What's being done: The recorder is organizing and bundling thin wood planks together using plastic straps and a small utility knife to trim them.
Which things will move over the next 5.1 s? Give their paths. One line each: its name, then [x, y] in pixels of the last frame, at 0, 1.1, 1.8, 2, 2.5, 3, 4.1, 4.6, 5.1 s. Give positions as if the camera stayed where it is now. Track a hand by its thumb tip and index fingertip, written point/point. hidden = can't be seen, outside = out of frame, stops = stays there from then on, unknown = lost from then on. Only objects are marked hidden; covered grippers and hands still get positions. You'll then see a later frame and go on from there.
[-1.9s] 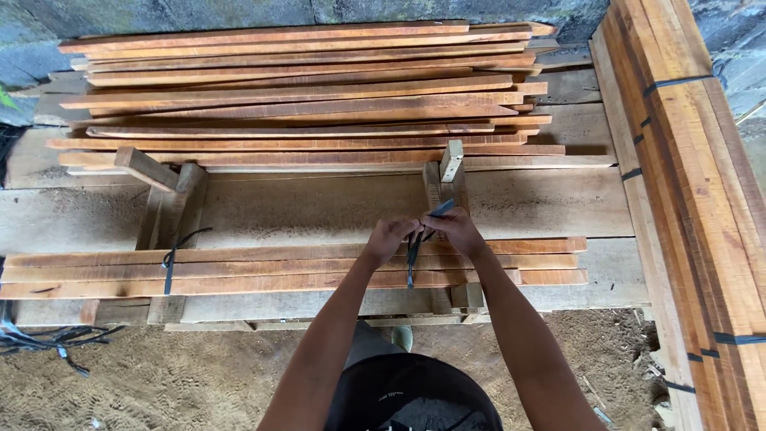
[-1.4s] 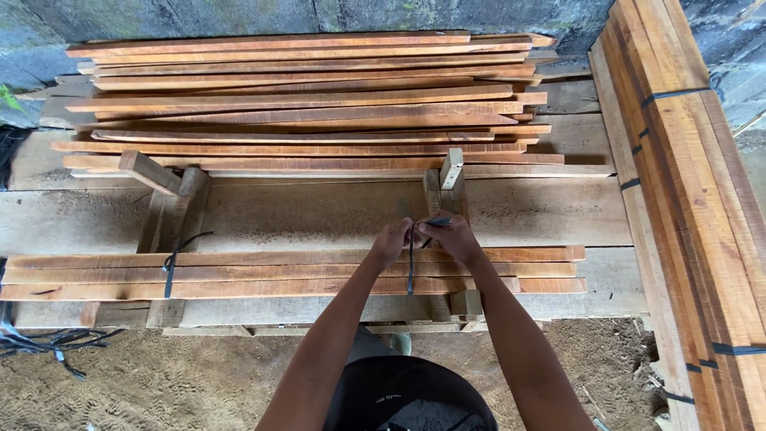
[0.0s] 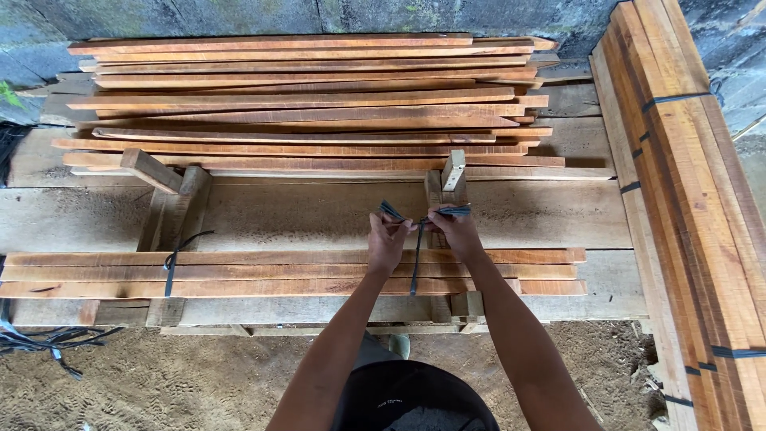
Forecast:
left hand: [407, 222]/[394, 222] [416, 230]/[417, 222] [416, 232]/[415, 229] [416, 231]/[418, 226] [421, 249]/[422, 250] [424, 253]/[423, 256] [415, 240]/[423, 252] [411, 247]/[419, 261] [413, 247]/[418, 257]
right hand: [429, 215]/[430, 210] [433, 211]/[431, 216] [425, 216]/[428, 223] [426, 215]/[430, 224] [430, 215]/[432, 223] [429, 213]/[432, 220] [426, 214]/[431, 217] [422, 202]/[420, 209] [392, 202]/[398, 214]

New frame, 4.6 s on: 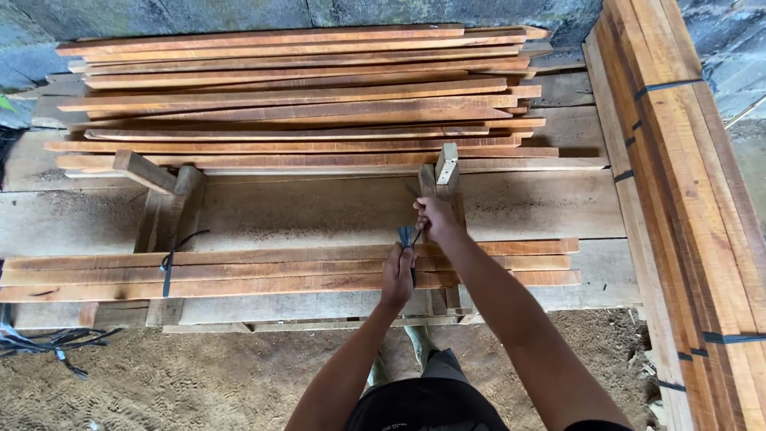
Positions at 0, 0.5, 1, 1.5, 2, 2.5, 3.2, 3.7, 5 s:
black plastic strap: [413, 239] [411, 242] [412, 236] [402, 257] [400, 265] [399, 250] [402, 263] [392, 248] [396, 249]
left hand: [408, 247]/[416, 261] [410, 247]/[415, 257] [406, 239]/[409, 251] [395, 267]/[401, 276] [394, 269]/[402, 277] [393, 256]/[401, 270] [394, 264]/[406, 276] [388, 249]/[392, 265] [389, 255]/[397, 270]
right hand: [419, 199]/[417, 206] [389, 200]/[394, 212] [399, 199]/[403, 213] [389, 209]/[397, 224] [378, 220]/[384, 229] [393, 201]/[399, 217] [386, 218]/[395, 230] [392, 202]/[402, 218] [388, 210]/[398, 224]

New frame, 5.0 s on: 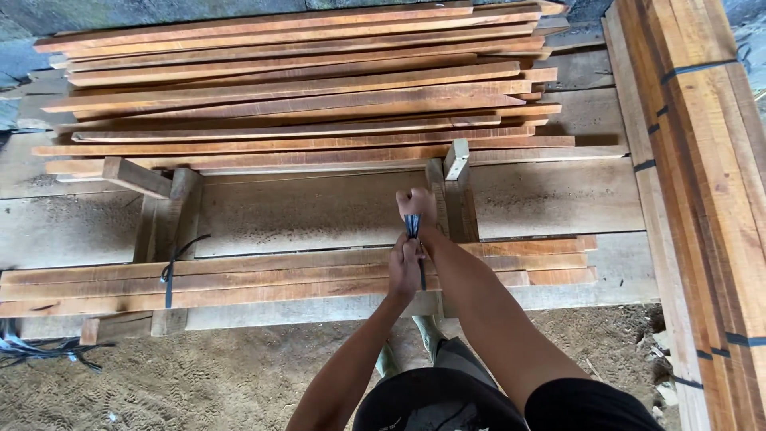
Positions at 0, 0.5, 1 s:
black plastic strap: [414, 233] [415, 249] [417, 249]
left hand: [409, 240]/[418, 254] [412, 257]/[421, 269] [417, 251]/[427, 262]

